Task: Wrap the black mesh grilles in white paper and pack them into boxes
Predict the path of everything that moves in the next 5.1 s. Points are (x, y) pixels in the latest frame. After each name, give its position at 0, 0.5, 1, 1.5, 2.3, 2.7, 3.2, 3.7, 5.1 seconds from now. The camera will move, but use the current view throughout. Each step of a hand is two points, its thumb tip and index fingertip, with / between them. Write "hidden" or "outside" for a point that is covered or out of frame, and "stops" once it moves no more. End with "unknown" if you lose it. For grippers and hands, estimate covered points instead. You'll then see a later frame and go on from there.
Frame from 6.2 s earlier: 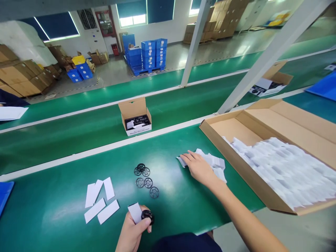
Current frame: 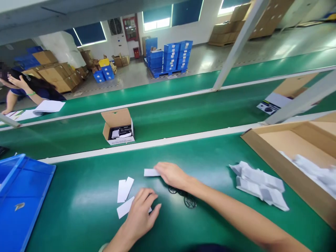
white paper card: (152, 172) (198, 175) (182, 210) (189, 211) (159, 189) (178, 198) (182, 192) (197, 208) (191, 211)
black round mesh grille: hidden (170, 188) (174, 196) (188, 206) (158, 178) (184, 196) (193, 197) (208, 219) (204, 221)
white wrapped packet: hidden hidden hidden (227, 171) (232, 152) (230, 155) (233, 157) (236, 163) (193, 181)
left hand: (157, 202)/(158, 196) (171, 190)/(172, 193) (174, 197)/(177, 195) (189, 203)/(187, 200) (158, 178)/(157, 178) (184, 196)/(182, 198) (195, 197)/(192, 203) (212, 221)/(206, 224) (205, 230)/(209, 219)
right hand: (159, 171)/(156, 173) (206, 175)/(199, 178) (220, 189)/(210, 183) (228, 175)/(228, 166) (237, 156)/(233, 152) (234, 157)/(229, 155) (238, 156)/(230, 155) (240, 163)/(230, 154) (196, 179)/(194, 172)

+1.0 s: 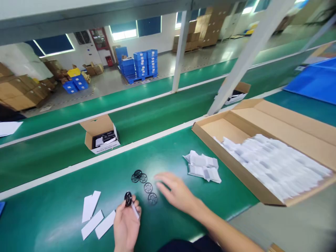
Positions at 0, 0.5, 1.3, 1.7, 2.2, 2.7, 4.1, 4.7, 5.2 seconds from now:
white paper card: (135, 210) (136, 209) (108, 196) (130, 200) (139, 192) (150, 204) (139, 208) (134, 203) (121, 194)
black round mesh grille: (128, 199) (136, 205) (109, 186) (135, 196) (147, 195) (157, 211) (147, 214) (144, 208) (131, 193)
white wrapped packet: hidden (178, 163) (174, 147) (176, 149) (178, 151) (178, 155) (150, 179) (147, 177) (148, 174)
left hand: (128, 200)/(131, 198) (134, 202)/(138, 199) (106, 187)/(109, 186) (133, 196)/(135, 199) (147, 194)/(147, 200) (158, 212)/(158, 216) (141, 222)/(156, 210) (142, 213)/(146, 209) (126, 195)/(132, 191)
right hand: (160, 182)/(155, 178) (178, 166)/(179, 159) (175, 150)/(177, 147) (178, 151)/(177, 150) (180, 149)/(177, 149) (178, 155)/(176, 149) (150, 177)/(153, 170) (148, 174)/(150, 166) (150, 171)/(151, 166)

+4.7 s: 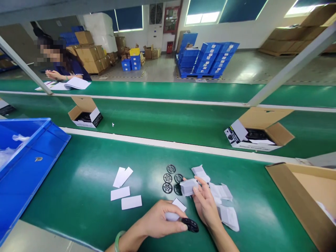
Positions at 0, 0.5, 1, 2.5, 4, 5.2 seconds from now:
white paper card: (176, 209) (163, 189) (155, 184) (179, 209) (158, 123) hidden
black round mesh grille: (190, 225) (174, 196) (164, 184) (191, 221) hidden hidden
white wrapped packet: (189, 187) (192, 186) (189, 187) (193, 185) (200, 182) (163, 125)
white paper card: (125, 176) (125, 176) (125, 176) (125, 176) (125, 176) (121, 171)
left hand: (188, 230)/(190, 227) (173, 197)/(172, 193) (162, 185)/(163, 183) (190, 226)/(190, 225) (158, 125)/(157, 127) (125, 162)/(129, 160)
right hand: (195, 187)/(194, 177) (200, 185)/(196, 178) (196, 185)/(191, 178) (200, 185)/(196, 178) (210, 178)/(199, 173) (164, 125)/(162, 126)

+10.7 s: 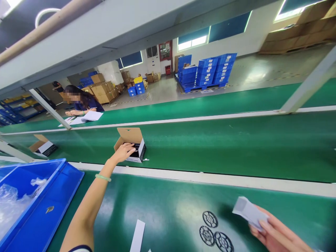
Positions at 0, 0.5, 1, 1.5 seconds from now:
white paper card: (133, 149) (139, 153) stops
white paper card: (138, 236) (138, 236) (138, 236) (139, 229)
white wrapped packet: hidden (136, 143) (140, 150) (151, 152)
left hand: (134, 149)/(135, 148) (125, 191)/(128, 188) (127, 194)/(128, 193) (135, 231)/(135, 232)

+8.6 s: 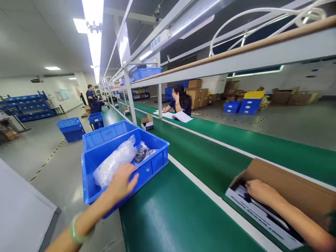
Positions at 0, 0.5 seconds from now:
left hand: (137, 175)/(138, 170) (119, 160)/(118, 154)

